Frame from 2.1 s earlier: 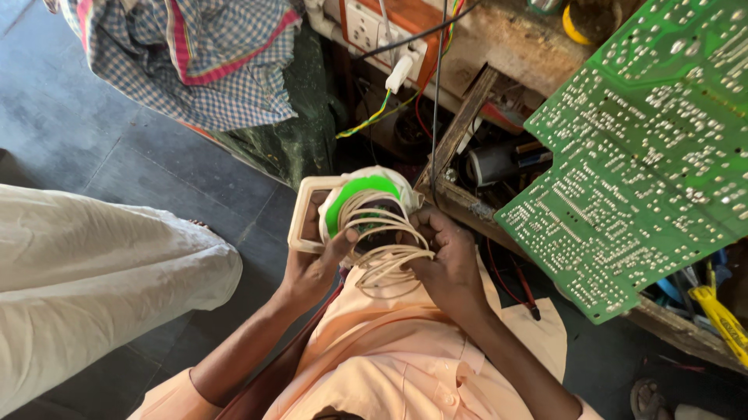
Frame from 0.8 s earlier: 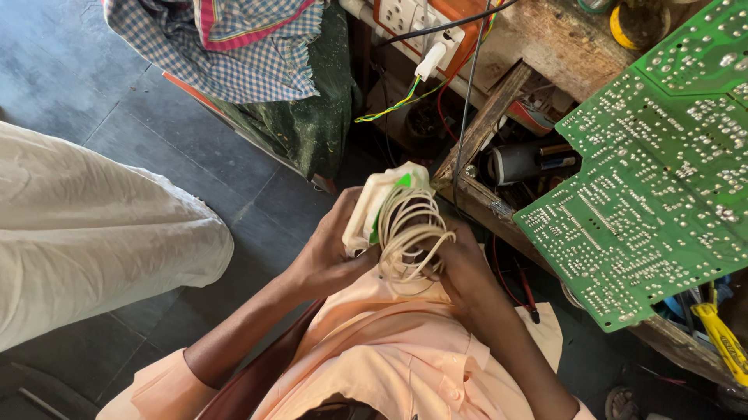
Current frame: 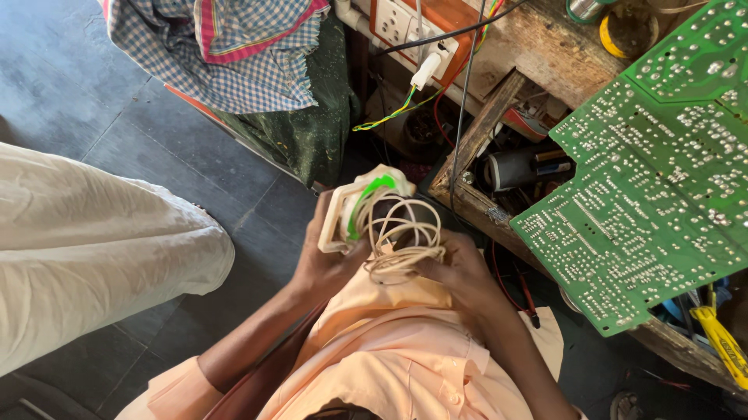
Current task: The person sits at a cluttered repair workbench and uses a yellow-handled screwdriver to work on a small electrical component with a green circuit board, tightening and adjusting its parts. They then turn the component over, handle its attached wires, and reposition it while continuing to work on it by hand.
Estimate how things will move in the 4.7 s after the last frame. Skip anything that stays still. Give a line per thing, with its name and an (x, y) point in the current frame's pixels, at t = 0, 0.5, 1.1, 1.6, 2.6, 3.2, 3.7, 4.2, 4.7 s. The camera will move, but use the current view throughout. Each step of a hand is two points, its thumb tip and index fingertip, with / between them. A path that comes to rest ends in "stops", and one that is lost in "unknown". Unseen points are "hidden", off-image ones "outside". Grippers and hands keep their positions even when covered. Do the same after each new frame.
left hand: (371, 237)/(363, 193) (348, 241)/(349, 193) (341, 225)/(328, 178) (358, 235)/(350, 184) (360, 245)/(383, 201) (368, 230)/(381, 199) (385, 245)/(398, 199) (373, 247)/(381, 209) (364, 231)/(357, 193)
right hand: (410, 260)/(401, 242) (396, 237)/(399, 205) (395, 234)/(406, 201) (424, 244)/(414, 196) (423, 225)/(427, 223) (426, 228)/(419, 218) (439, 228)/(430, 225) (415, 241)/(410, 222) (421, 227)/(418, 212)

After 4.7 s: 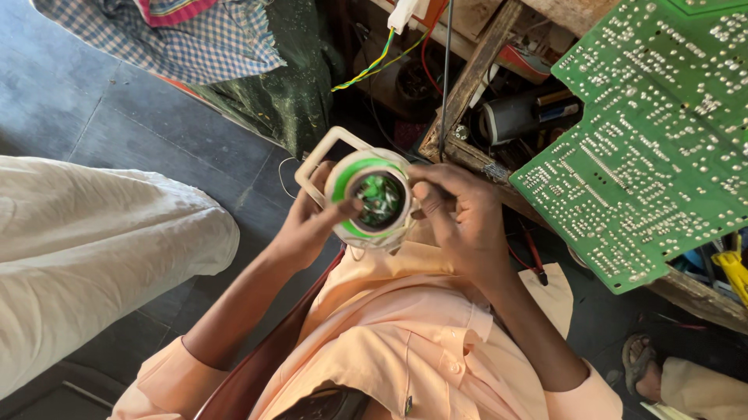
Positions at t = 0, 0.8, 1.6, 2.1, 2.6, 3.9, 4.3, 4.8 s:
left hand: (355, 201)/(345, 160) (351, 206)/(340, 149) (345, 233)/(349, 177) (339, 218)/(338, 154) (365, 197)/(333, 140) (335, 178)/(318, 129) (322, 171)/(297, 118) (345, 192)/(339, 138)
right hand: (413, 191)/(409, 175) (394, 203)/(411, 204) (409, 208)/(410, 205) (385, 231)/(387, 205) (389, 236)/(380, 217) (462, 329)/(428, 322) (410, 266)/(408, 214) (396, 220)/(381, 196)

